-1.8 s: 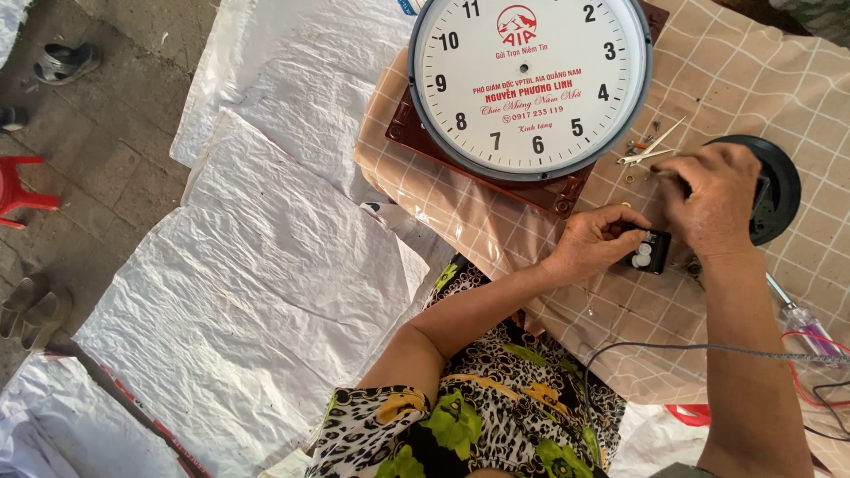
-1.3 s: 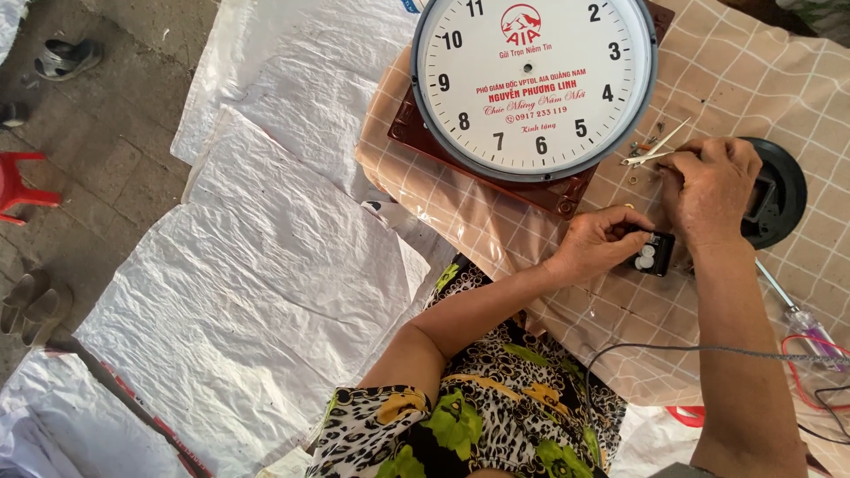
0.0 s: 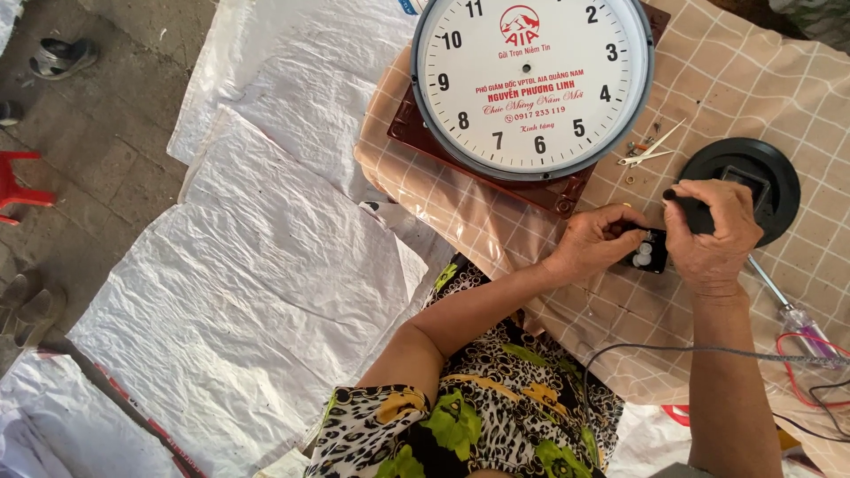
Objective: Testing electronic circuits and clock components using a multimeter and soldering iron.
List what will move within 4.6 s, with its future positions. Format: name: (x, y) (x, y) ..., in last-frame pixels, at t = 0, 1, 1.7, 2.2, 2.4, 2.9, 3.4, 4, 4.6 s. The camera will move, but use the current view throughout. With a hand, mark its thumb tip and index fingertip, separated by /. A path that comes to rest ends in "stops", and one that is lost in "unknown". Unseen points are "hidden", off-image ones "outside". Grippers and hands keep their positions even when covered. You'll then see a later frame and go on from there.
right hand: (673, 195)/(683, 187) (724, 250)/(736, 244) (673, 247)/(669, 238) (664, 241)/(660, 238) (670, 243)/(667, 241) (652, 248)/(649, 251) (669, 241)/(666, 239) (662, 243)/(661, 241) (661, 244)/(668, 233)

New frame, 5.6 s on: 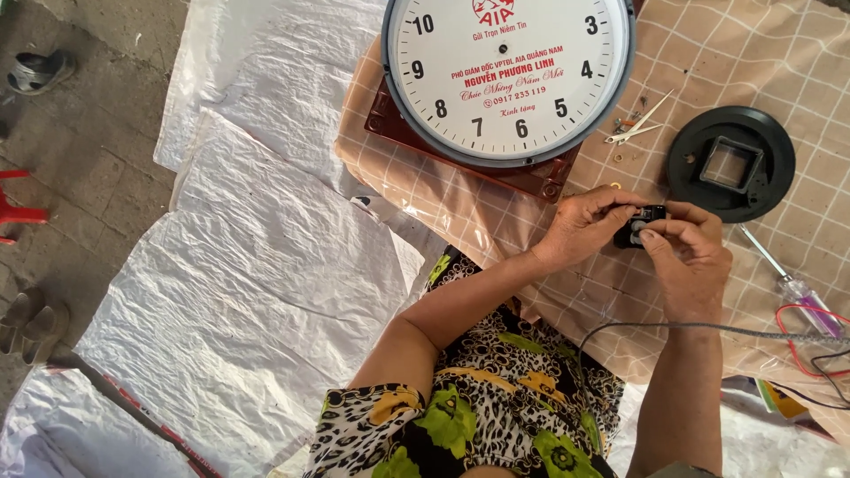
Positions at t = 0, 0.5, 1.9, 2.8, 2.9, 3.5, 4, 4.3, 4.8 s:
small black clock movement with white gears: (639, 227) (641, 228) (662, 226) (665, 218) (664, 218) (662, 216) (659, 217) (659, 212) (659, 209)
left hand: (631, 208)/(647, 203) (630, 209)/(644, 202) (650, 216)/(664, 185) (655, 207)/(670, 190) (655, 207)/(670, 190) (653, 206)/(667, 188) (650, 206)/(666, 186) (650, 201)/(664, 181) (650, 198)/(661, 178)
right hand: (645, 233)/(648, 224) (629, 229)/(632, 223) (670, 231)/(690, 210) (677, 239)/(678, 222) (676, 238)/(675, 224) (672, 228)/(676, 225) (665, 212)/(680, 215) (677, 209)/(683, 209) (773, 227)/(776, 217)

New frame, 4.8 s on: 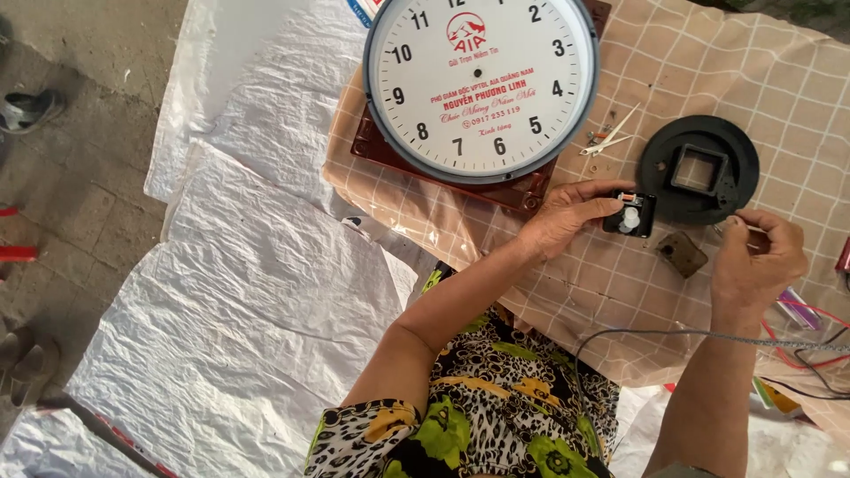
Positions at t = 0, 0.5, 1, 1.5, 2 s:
smoky translucent square movement cover: (681, 254) (687, 253) (697, 248) stops
right hand: (738, 225)/(740, 215) (676, 269)/(701, 236) (685, 258)/(719, 230) (727, 219)/(749, 202) (742, 199)/(745, 180)

